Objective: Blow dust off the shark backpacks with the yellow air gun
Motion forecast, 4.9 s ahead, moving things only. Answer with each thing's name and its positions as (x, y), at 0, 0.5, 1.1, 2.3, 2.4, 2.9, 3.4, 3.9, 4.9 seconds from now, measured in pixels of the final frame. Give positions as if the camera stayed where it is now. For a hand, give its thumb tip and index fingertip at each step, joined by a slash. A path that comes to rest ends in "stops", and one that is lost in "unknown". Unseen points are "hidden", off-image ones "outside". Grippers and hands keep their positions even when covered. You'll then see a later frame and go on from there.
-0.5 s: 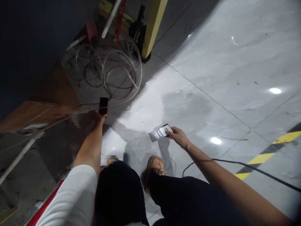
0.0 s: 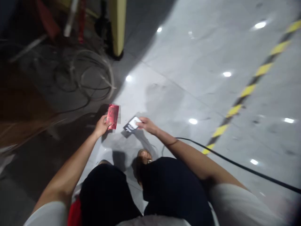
long glossy red tag: (112, 117) (140, 117) (120, 129) hidden hidden hidden hidden hidden hidden
black tag with white barcode label: (133, 124) (153, 120) (142, 122) hidden hidden hidden hidden hidden hidden
left hand: (110, 120)/(108, 115) (135, 121)/(134, 116) (119, 127)/(114, 122) unknown
right hand: (138, 124)/(142, 124) (173, 117)/(171, 115) (202, 122)/(199, 121) unknown

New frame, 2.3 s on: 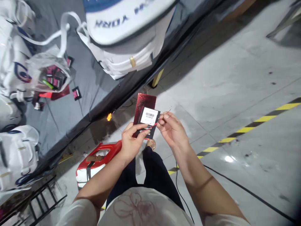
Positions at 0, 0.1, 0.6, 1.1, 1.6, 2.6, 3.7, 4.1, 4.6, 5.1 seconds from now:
long glossy red tag: (143, 109) (145, 110) hidden hidden outside (9, 112) (30, 106) (29, 106) (28, 104) (30, 102)
black tag with white barcode label: (148, 122) (152, 126) hidden hidden (11, 146) (10, 118) (31, 114) (29, 114) (28, 118) (27, 119)
thin red tag string: (163, 116) (171, 118) hidden hidden (25, 158) hidden hidden hidden hidden hidden
left hand: (149, 129)/(148, 125) (154, 136)/(152, 131) unknown
right hand: (163, 115)/(164, 115) (172, 119)/(173, 119) unknown

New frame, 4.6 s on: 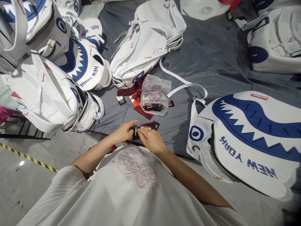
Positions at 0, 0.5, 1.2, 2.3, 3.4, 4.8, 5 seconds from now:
long glossy red tag: (146, 127) (148, 127) (148, 126) (149, 118) (151, 124) (150, 126) (145, 127)
black tag with white barcode label: (137, 132) (135, 131) (142, 127) (149, 126) (147, 127) hidden hidden
left hand: (132, 131)/(139, 122) (133, 129)/(140, 125) (137, 128)/(141, 121) (141, 114)/(138, 112) (143, 130)/(151, 124) (140, 129)/(148, 124) (140, 129)/(150, 124)
right hand: (139, 133)/(135, 132) (140, 133)/(138, 133) (142, 131)/(143, 121) (150, 128)/(150, 123) (147, 131)/(149, 123) (147, 129)/(147, 135) (147, 128)/(147, 134)

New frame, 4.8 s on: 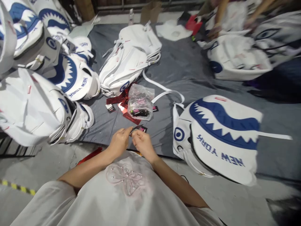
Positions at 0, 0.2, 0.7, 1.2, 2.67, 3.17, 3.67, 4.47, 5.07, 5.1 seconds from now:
long glossy red tag: (136, 130) (132, 131) (138, 130) (131, 130) (141, 118) (141, 118) (141, 118) (141, 118) (139, 126) (139, 126)
black tag with white barcode label: hidden hidden (133, 134) hidden (147, 118) (147, 118) (147, 118) (147, 118) (146, 130) (145, 130)
bunch of red tags: (120, 100) (120, 100) (120, 100) (120, 100) (126, 97) (136, 85) (151, 80) (89, 121) (91, 119) (91, 118)
clear plastic bag of tags: (141, 103) (141, 103) (141, 103) (141, 103) (146, 98) (151, 100) (158, 103) (146, 92) (134, 80) (134, 80)
left hand: (127, 133)/(133, 128) (126, 133)/(135, 127) (130, 135)/(136, 130) (124, 126)/(125, 129) (130, 100)/(131, 96) (131, 69)/(131, 69) (154, 50)/(152, 55) (107, 111)/(107, 114) (105, 111)/(104, 115) (106, 111)/(104, 116)
right hand: (132, 133)/(132, 138) (131, 131)/(132, 137) (136, 132)/(135, 137) (132, 133)/(134, 138) (151, 104)/(154, 99) unknown

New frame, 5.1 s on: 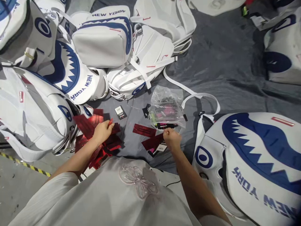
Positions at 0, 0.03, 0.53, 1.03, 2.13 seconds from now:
long glossy red tag: (153, 143) (153, 143) (122, 137) hidden hidden
bunch of red tags: (96, 139) (96, 138) (107, 148) (107, 144) (143, 149)
long glossy red tag: (144, 131) (144, 131) (144, 131) (144, 131) (164, 122)
left hand: (114, 124)/(112, 129) (114, 125)/(112, 130) (123, 137)/(120, 140) (108, 131)/(108, 136) (160, 130)/(158, 139)
right hand: (165, 132)/(163, 132) (165, 133)/(162, 134) (120, 141)/(121, 142) (137, 131)/(138, 129) (165, 128)/(162, 131)

